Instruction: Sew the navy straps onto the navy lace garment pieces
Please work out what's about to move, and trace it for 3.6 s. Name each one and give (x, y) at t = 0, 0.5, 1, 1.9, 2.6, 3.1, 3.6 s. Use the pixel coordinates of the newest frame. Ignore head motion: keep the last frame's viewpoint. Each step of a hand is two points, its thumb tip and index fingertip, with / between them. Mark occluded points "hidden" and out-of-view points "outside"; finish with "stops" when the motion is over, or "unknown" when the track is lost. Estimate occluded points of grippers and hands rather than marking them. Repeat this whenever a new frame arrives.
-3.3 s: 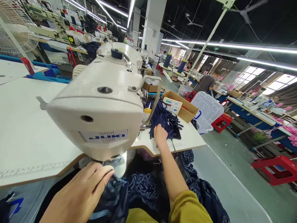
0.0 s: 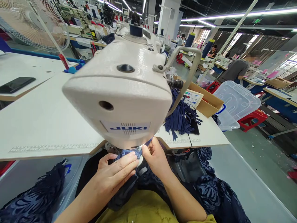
navy lace garment piece: (132, 170) (134, 171) (138, 171) (140, 174) (141, 174) (140, 172) (139, 175)
left hand: (127, 170)/(138, 162) (134, 167)/(140, 160) (131, 167)/(140, 157) (138, 163)/(140, 153) (138, 163)/(142, 152) (138, 164)/(138, 152) (139, 165)/(141, 155)
right hand: (144, 148)/(143, 144) (142, 144)/(141, 140) (143, 144)/(142, 140) (139, 135)/(135, 132) (139, 134)/(135, 131) (140, 139)/(135, 133) (137, 139)/(134, 129)

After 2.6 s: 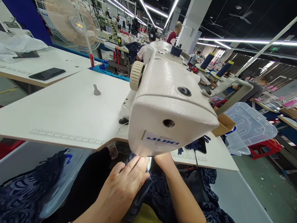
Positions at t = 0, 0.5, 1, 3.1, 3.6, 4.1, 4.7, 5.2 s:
navy lace garment piece: (148, 185) (145, 182) (145, 185) (146, 183) (147, 180) (141, 200) (140, 201) (144, 213)
navy strap: hidden hidden hidden hidden hidden (165, 202) (164, 202) (153, 178)
left hand: (147, 171)/(152, 161) (146, 173)/(147, 160) (147, 174)/(150, 163) (147, 172)/(150, 159) (145, 178)/(148, 167) (135, 179)/(139, 179) (136, 181)/(139, 177) (145, 193)/(148, 195)
right hand: (150, 141)/(146, 136) (149, 146)/(145, 138) (148, 145)/(145, 135) (149, 146)/(143, 139) (158, 154)/(153, 155) (146, 207)/(144, 208) (145, 208)/(143, 209) (157, 170)/(153, 173)

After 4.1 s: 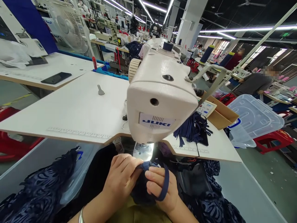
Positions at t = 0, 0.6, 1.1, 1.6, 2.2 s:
navy lace garment piece: (144, 181) (142, 181) (147, 192) (146, 195) (149, 195)
navy strap: (165, 183) (164, 182) (154, 164) (154, 161) (152, 162)
left hand: (138, 165)/(141, 164) (139, 166)/(142, 163) (148, 176)/(151, 179) (149, 175)/(153, 172) (149, 176)/(151, 173)
right hand: (148, 187)/(146, 186) (147, 187)/(146, 187) (157, 157)/(154, 160) (156, 154)/(153, 157) (157, 154)/(153, 155)

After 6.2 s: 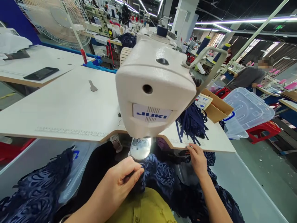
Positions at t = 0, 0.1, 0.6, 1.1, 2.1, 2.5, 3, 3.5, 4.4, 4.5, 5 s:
navy lace garment piece: (154, 173) (155, 174) (153, 172) (155, 166) (158, 171) (156, 166) (156, 166) (154, 166) (153, 170) (154, 166) (152, 175)
left hand: (140, 172)/(138, 181) (141, 172)/(138, 181) (147, 173)/(147, 179) (149, 172)/(150, 175) (152, 171)/(149, 178) (150, 175)/(153, 175) (149, 178)/(152, 171) (147, 182)/(154, 175) (146, 174)/(148, 172) (146, 174)/(148, 172) (145, 172)/(144, 177)
right hand: (191, 150)/(186, 147) (193, 151)/(192, 148) (150, 183)/(148, 184) (152, 189)/(148, 186) (168, 163)/(165, 165) (160, 173)/(155, 162) (160, 174)/(155, 161) (157, 175)/(152, 163) (145, 180)/(151, 163) (146, 176)/(149, 165) (161, 167)/(156, 166)

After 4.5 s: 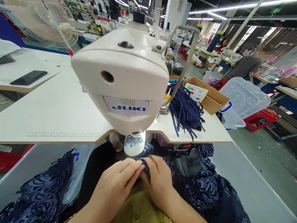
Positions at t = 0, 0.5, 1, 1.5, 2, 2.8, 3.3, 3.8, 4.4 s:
navy lace garment piece: (148, 161) (147, 170) (145, 169) (149, 176) (148, 179) (146, 171) (144, 170) (145, 166) (144, 165)
left hand: (139, 170)/(142, 168) (139, 168)/(139, 173) (137, 172)/(141, 168) (139, 171)/(141, 180) (138, 170)/(141, 176) (137, 171)/(141, 167) (136, 172)/(144, 167) (134, 181)/(144, 172) (134, 182)/(148, 172)
right hand: (140, 172)/(143, 161) (155, 162)/(151, 161) (148, 165)/(142, 168) (148, 162)/(153, 172) (147, 165)/(151, 175) (156, 170)/(150, 159) (152, 170)/(147, 160) stops

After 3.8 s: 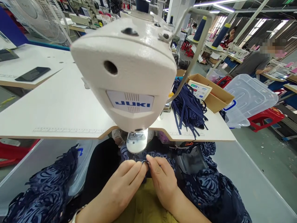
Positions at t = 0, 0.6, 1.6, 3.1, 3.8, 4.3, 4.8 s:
left hand: (136, 177)/(146, 168) (137, 178)/(150, 168) (137, 168)/(143, 165) (139, 168)/(143, 171) (138, 166)/(142, 167) (137, 168)/(147, 166) (138, 169)/(149, 167)
right hand: (152, 169)/(149, 157) (153, 169)/(149, 158) (152, 168)/(147, 156) (150, 161)/(144, 163) (152, 167)/(147, 155) (150, 164)/(141, 157) (151, 162)/(144, 160)

